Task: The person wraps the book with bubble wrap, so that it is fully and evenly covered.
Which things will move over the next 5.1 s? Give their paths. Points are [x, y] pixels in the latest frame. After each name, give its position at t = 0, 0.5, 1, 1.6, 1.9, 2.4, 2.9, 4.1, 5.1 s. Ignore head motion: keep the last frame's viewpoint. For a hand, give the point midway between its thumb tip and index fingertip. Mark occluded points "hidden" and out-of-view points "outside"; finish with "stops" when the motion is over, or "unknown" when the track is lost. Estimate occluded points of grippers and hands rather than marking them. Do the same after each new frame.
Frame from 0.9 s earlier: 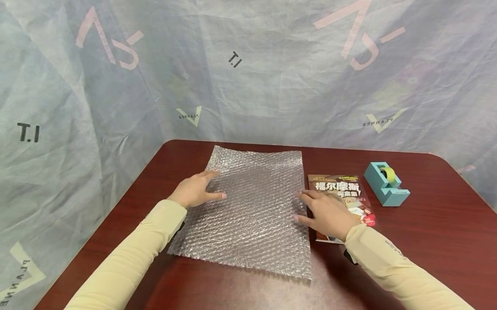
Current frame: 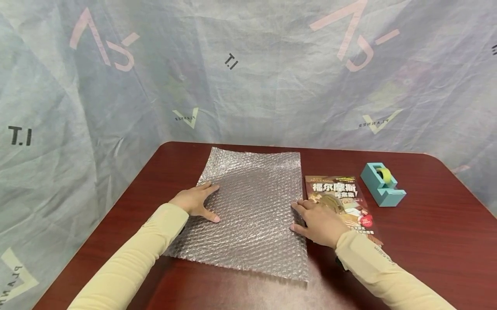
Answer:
left hand: [218, 203] [217, 203] [217, 202] [216, 202] [217, 202] [217, 204] [216, 202] [217, 203] [240, 187]
right hand: [292, 217] [291, 217] [290, 218] [291, 219] [291, 219] [291, 219] [290, 220] [292, 220] [305, 206]

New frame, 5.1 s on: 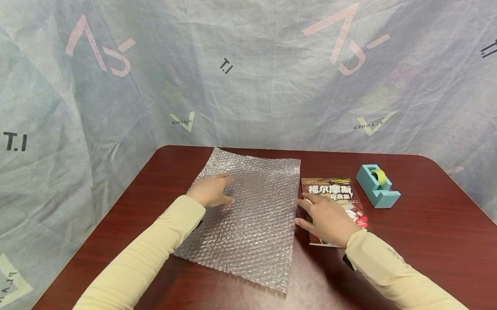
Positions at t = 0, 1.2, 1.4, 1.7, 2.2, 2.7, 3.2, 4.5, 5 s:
left hand: [235, 190] [282, 186] [290, 186] [300, 190] [307, 203] [309, 204] [310, 203] [319, 197] [321, 200]
right hand: [297, 211] [336, 196] [341, 196] [348, 199] [353, 209] [352, 217] [354, 219] [356, 223] [354, 224]

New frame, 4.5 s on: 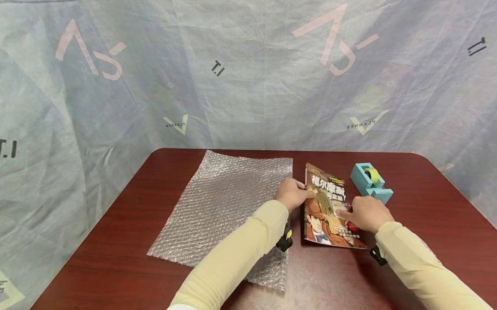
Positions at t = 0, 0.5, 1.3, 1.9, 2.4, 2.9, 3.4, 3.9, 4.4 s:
illustrated paperback book: [330, 208] [329, 206] [324, 199] [319, 192] [310, 189] [298, 187] [284, 186] [267, 183] [251, 185]
left hand: [312, 195] [314, 199] [311, 187] [304, 179] [292, 178] [279, 177] [263, 176] [247, 173] [235, 178]
right hand: [348, 220] [346, 220] [344, 200] [343, 194] [332, 192] [319, 188] [305, 187] [289, 183] [275, 185]

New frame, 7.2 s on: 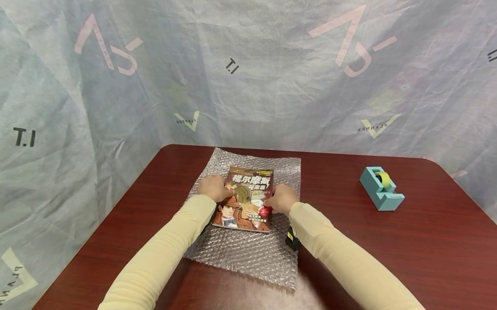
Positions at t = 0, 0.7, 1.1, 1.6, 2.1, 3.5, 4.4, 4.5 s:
clear bubble wrap sheet: [245, 211] [245, 211] [245, 211] [245, 211] [243, 212] [245, 210] [260, 211] [261, 211]
illustrated paperback book: [246, 198] [246, 200] [246, 199] [246, 200] [245, 200] [245, 201] [260, 202] [260, 202]
left hand: [229, 194] [229, 194] [223, 189] [222, 197] [221, 200] [222, 196] [238, 195] [238, 195]
right hand: [268, 204] [270, 197] [273, 197] [275, 213] [274, 212] [273, 212] [290, 213] [290, 214]

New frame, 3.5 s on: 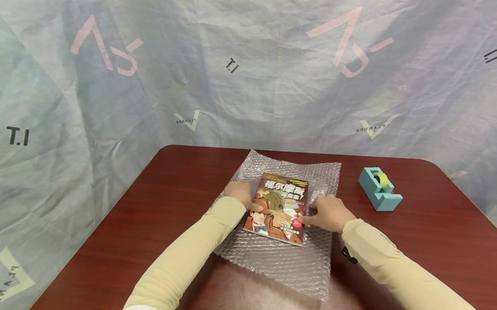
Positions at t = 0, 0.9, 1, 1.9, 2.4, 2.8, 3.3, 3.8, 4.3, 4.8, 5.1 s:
clear bubble wrap sheet: [278, 216] [293, 219] stops
illustrated paperback book: [279, 208] [293, 211] stops
left hand: [254, 199] [270, 199] [270, 199] [272, 199] [272, 199] [272, 200] [272, 202] [275, 212] [280, 244] [275, 253] [272, 252]
right hand: [308, 223] [325, 227] [325, 227] [327, 225] [326, 225] [326, 225] [325, 220] [324, 219] [326, 248] [332, 257] [332, 256]

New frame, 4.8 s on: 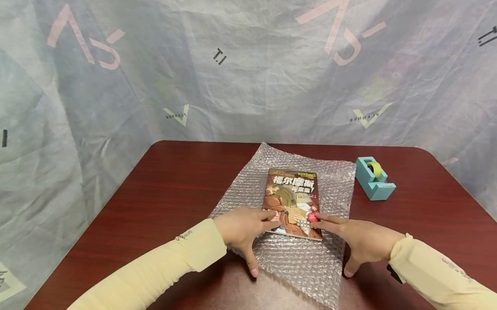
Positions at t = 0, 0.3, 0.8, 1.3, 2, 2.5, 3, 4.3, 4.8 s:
clear bubble wrap sheet: [290, 213] [290, 213] [290, 204] [289, 201] stops
left hand: [271, 248] [269, 247] [268, 235] [271, 221] [276, 207] [277, 215] [284, 220] [297, 223] [295, 223]
right hand: [329, 249] [329, 248] [321, 240] [323, 226] [323, 206] [315, 221] [301, 226] stops

